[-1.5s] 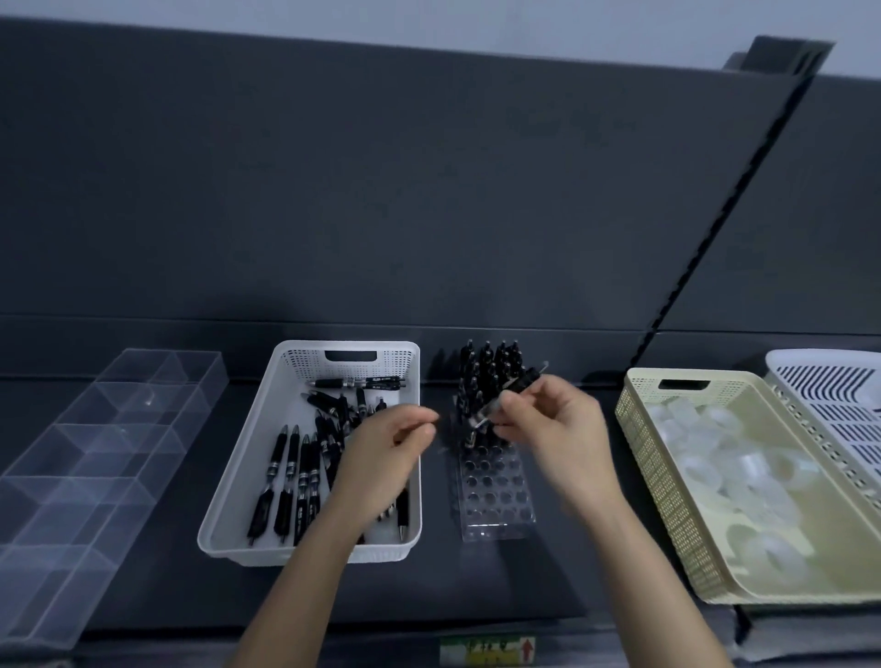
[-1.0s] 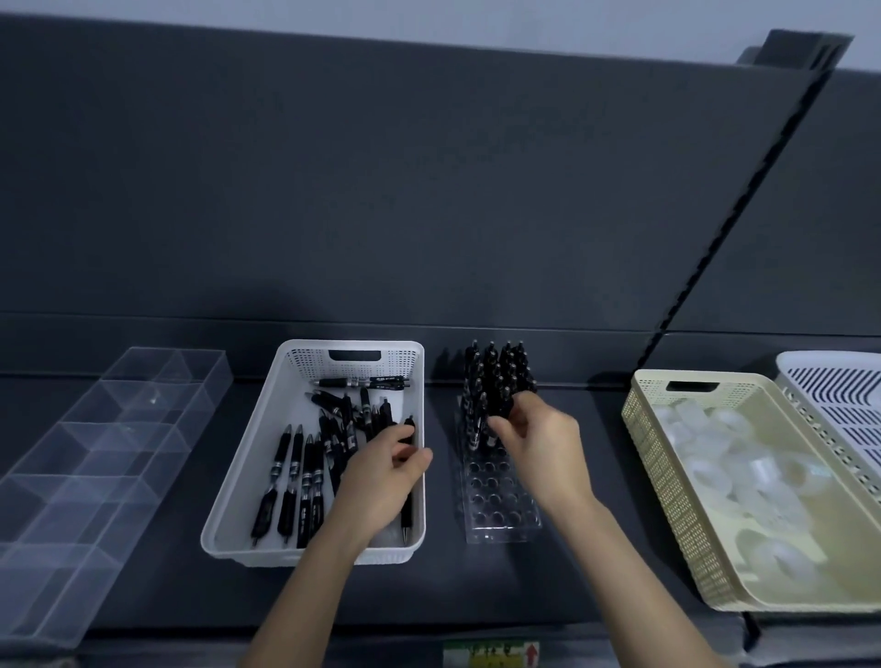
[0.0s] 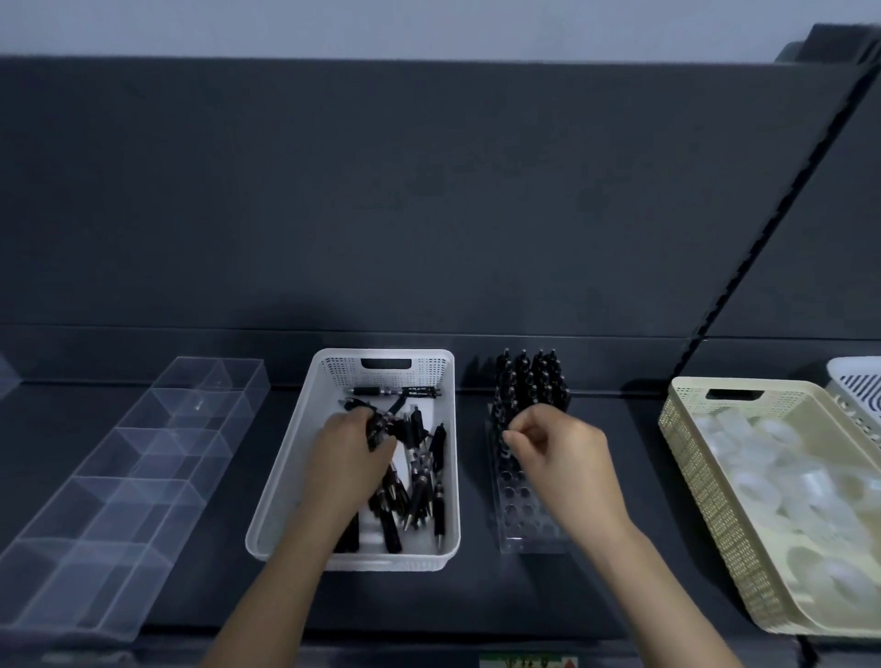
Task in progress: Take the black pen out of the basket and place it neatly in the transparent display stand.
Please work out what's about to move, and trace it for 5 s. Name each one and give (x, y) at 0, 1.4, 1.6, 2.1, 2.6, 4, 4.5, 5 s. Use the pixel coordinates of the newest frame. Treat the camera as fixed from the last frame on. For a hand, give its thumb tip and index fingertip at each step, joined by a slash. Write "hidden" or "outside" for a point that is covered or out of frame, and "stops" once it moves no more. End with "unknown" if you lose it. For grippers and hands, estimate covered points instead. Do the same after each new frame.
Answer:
bunch of black pens: (366, 441) (334, 429) (327, 429) (321, 440) (370, 411) (448, 429) (456, 437) (446, 444)
black pen: hidden (342, 393) (344, 388) (332, 381) (390, 343) (497, 352) (630, 373) (570, 418)
left hand: (393, 433)/(372, 419) (343, 426)/(344, 402) (344, 425)/(342, 391) (341, 416)/(329, 382) (397, 382)/(342, 336) (478, 410)/(469, 392) (475, 394)/(470, 390) (453, 401)/(456, 390)
right hand: (509, 432)/(513, 444) (435, 432)/(419, 430) (404, 433)/(369, 409) (386, 445)/(361, 445) (484, 376)/(482, 383) (550, 414)/(559, 423) (621, 364)/(619, 359) (566, 420)/(578, 435)

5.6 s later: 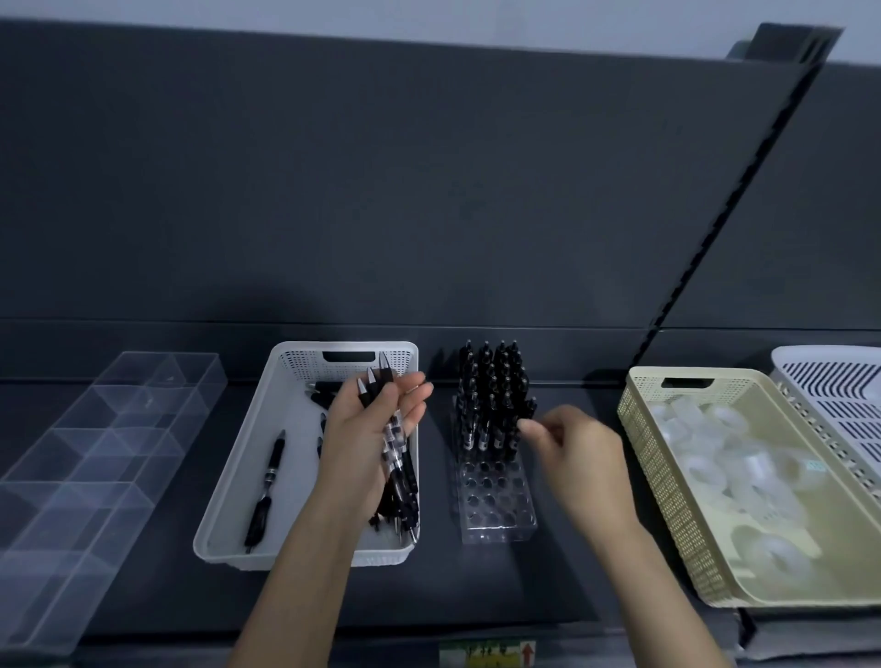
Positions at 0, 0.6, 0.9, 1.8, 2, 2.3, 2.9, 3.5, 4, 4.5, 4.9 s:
bunch of black pens: (394, 443) (390, 469) (386, 460) (381, 449) (383, 445) (389, 442) (402, 468) hidden hidden hidden hidden
black pen: hidden (454, 401) (502, 405) (477, 428) (479, 430) hidden hidden hidden hidden hidden hidden
black pen: hidden hidden hidden hidden hidden hidden (463, 397) (511, 413) hidden hidden hidden
black pen: hidden hidden hidden hidden hidden hidden hidden (400, 433) (393, 433) (495, 394) (547, 407)
left hand: (392, 384)/(403, 372) (382, 394)/(392, 403) (373, 404)/(378, 393) (364, 389)/(376, 385) (363, 386)/(374, 382) (363, 379)/(378, 373) (386, 386)/(401, 382) (369, 383)/(391, 386) (346, 384)/(365, 400) (440, 410)/(444, 401) (405, 426)/(402, 425)
right hand: (521, 417)/(539, 437) (504, 403)/(505, 398) (508, 392)/(507, 386) (465, 429)/(496, 453) (470, 433)/(499, 457) (463, 437)/(505, 470) (522, 391)/(526, 382) (514, 397)/(524, 393) (498, 418)/(506, 412) (514, 388)/(518, 395) (543, 395)/(562, 416)

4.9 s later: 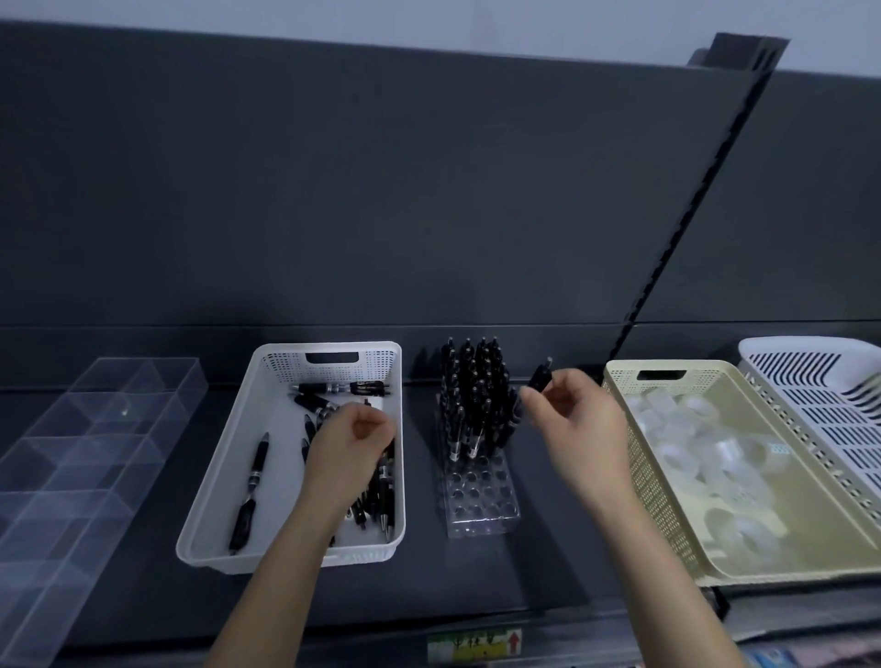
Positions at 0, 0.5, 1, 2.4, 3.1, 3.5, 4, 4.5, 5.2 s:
black pen: (527, 399) (496, 427) hidden hidden hidden hidden hidden hidden hidden
black pen: (251, 492) (251, 492) (251, 492) hidden (272, 469) (341, 372) (539, 404) (520, 423) (510, 430)
bunch of black pens: (322, 449) (322, 449) (322, 449) (224, 442) (191, 438) (247, 421) (360, 427) (377, 446) (386, 449)
left hand: (390, 423)/(387, 422) (405, 445)/(404, 413) (404, 444)/(411, 425) (249, 413)/(240, 405) (222, 404)/(211, 402) (269, 386)/(264, 384) (378, 397)/(382, 388) (381, 411)/(384, 402) (392, 412)/(389, 404)
right hand: (523, 388)/(541, 407) (485, 429)/(502, 436) (484, 393)/(505, 372) (323, 458)/(294, 449) (307, 444)/(289, 447) (339, 392)/(343, 393) (528, 408)/(529, 407) (517, 430)/(519, 430) (511, 439)/(529, 447)

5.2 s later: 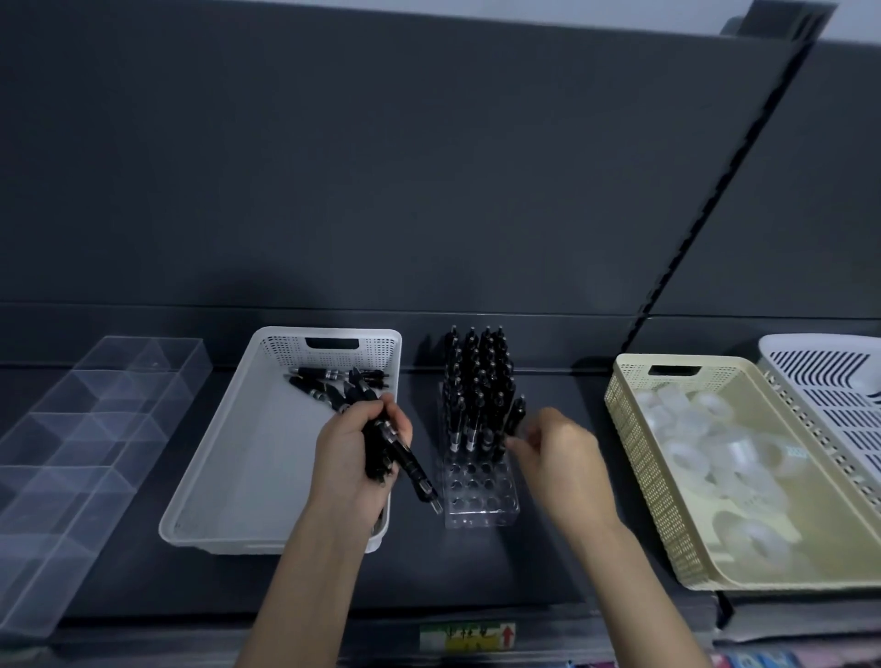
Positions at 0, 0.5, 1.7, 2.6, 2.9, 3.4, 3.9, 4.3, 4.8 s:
bunch of black pens: (381, 438) (382, 431) (355, 419) (371, 416) (372, 416) (372, 420) (374, 416) (394, 404) (377, 426)
black pen: hidden (446, 415) (470, 427) hidden hidden hidden hidden hidden hidden
black pen: hidden hidden hidden (445, 394) (507, 410) (485, 430) hidden hidden hidden
black pen: hidden hidden hidden hidden hidden hidden (395, 396) (451, 369) (519, 415)
left hand: (391, 400)/(388, 392) (395, 392)/(389, 382) (367, 397)/(373, 387) (396, 392)/(389, 378) (386, 392)/(386, 388) (383, 395)/(386, 394) (394, 387)/(394, 380) (428, 373)/(422, 370) (384, 398)/(396, 392)
right hand: (513, 432)/(530, 441) (484, 429)/(483, 418) (463, 434)/(465, 419) (488, 401)/(491, 398) (504, 390)/(522, 395) (472, 434)/(489, 419) (476, 429)/(502, 425) (505, 394)/(506, 397) (527, 386)/(532, 388)

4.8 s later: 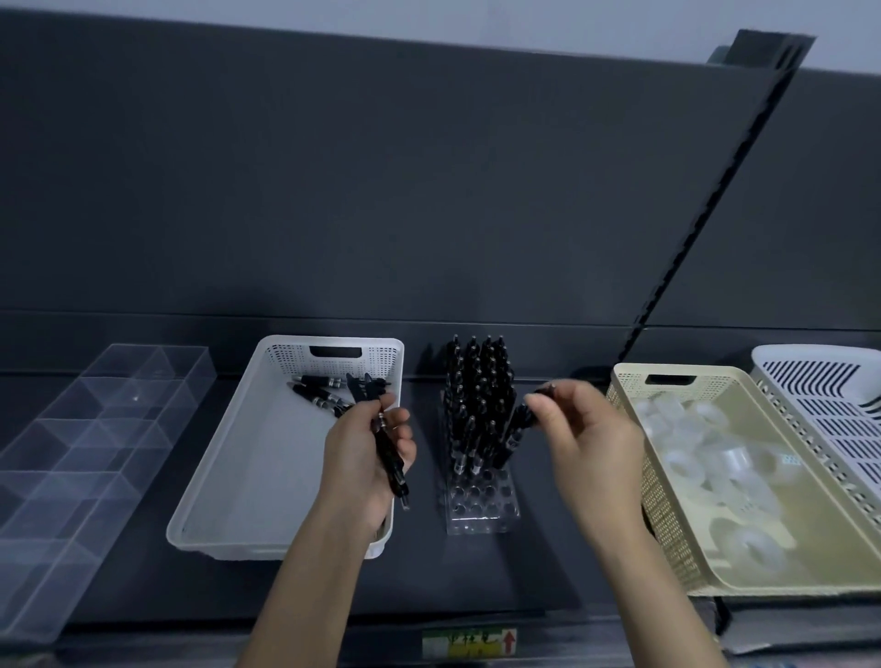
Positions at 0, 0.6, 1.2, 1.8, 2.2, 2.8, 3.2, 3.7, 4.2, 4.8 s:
bunch of black pens: (381, 432) (381, 430) (407, 409) hidden hidden hidden hidden hidden hidden hidden
black pen: (520, 421) (502, 437) hidden hidden hidden hidden hidden hidden hidden hidden
black pen: hidden hidden (451, 395) (528, 423) (520, 431) hidden hidden hidden hidden hidden
black pen: hidden hidden hidden (396, 410) (397, 415) (427, 417) (445, 412) (499, 431) (466, 451) hidden
left hand: (389, 405)/(400, 399) (394, 402)/(401, 391) (420, 382)/(430, 376) (404, 391)/(417, 383) (405, 403)/(412, 393) (433, 405)/(429, 402) (419, 407)/(423, 414) (399, 450)/(403, 431) (400, 454)/(408, 437) (341, 423)/(346, 390)
right hand: (528, 393)/(533, 394) (490, 436)/(504, 429) (481, 431)/(486, 424) (524, 420)/(528, 411) (517, 433)/(522, 427) (473, 446)/(483, 436) (482, 419)/(492, 401) (494, 437)/(501, 420) (460, 457)/(462, 437) (411, 423)/(396, 401)

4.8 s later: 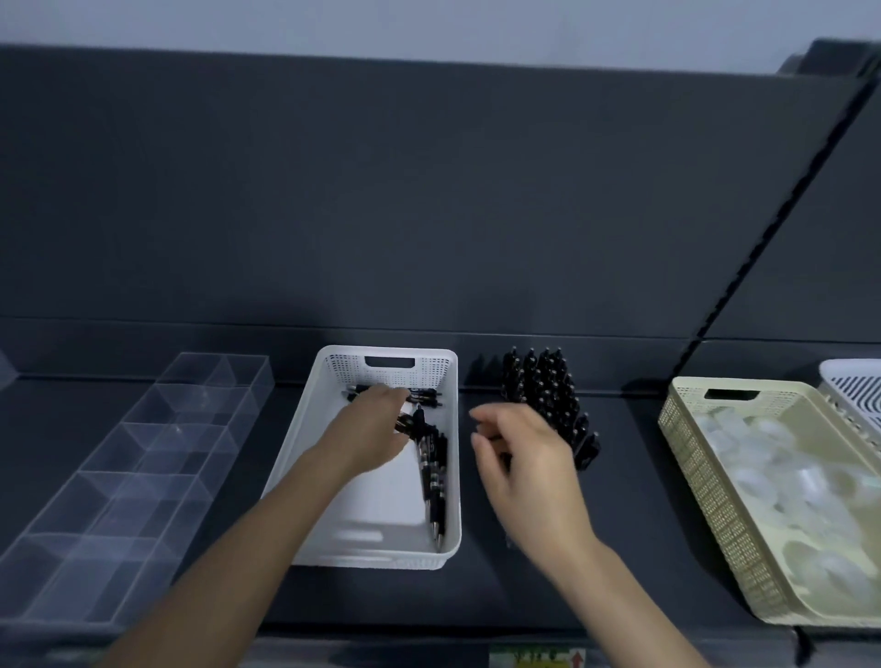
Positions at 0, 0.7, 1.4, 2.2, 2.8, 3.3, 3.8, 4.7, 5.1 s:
bunch of black pens: (399, 406) (404, 410) (330, 401) (323, 405) (419, 430) (488, 441) (478, 431) (480, 441) (477, 442)
few black pens: (435, 489) (435, 489) (417, 473) (412, 429) (558, 433) (672, 453) (599, 438) (650, 441) (615, 465)
left hand: (399, 433)/(402, 401) (380, 429)/(384, 421) (354, 402)/(342, 397) (374, 387)/(368, 406) (450, 400)/(432, 407) (502, 437)/(488, 435) (495, 440)/(483, 433) (498, 448)/(488, 438) (495, 448)/(484, 436)
right hand: (482, 435)/(468, 413) (455, 478)/(439, 454) (400, 457)/(412, 438) (386, 410)/(380, 417) (529, 422)/(526, 444) (648, 439)/(637, 441) (579, 457)/(587, 477) (632, 464)/(605, 481) (589, 475)/(599, 490)

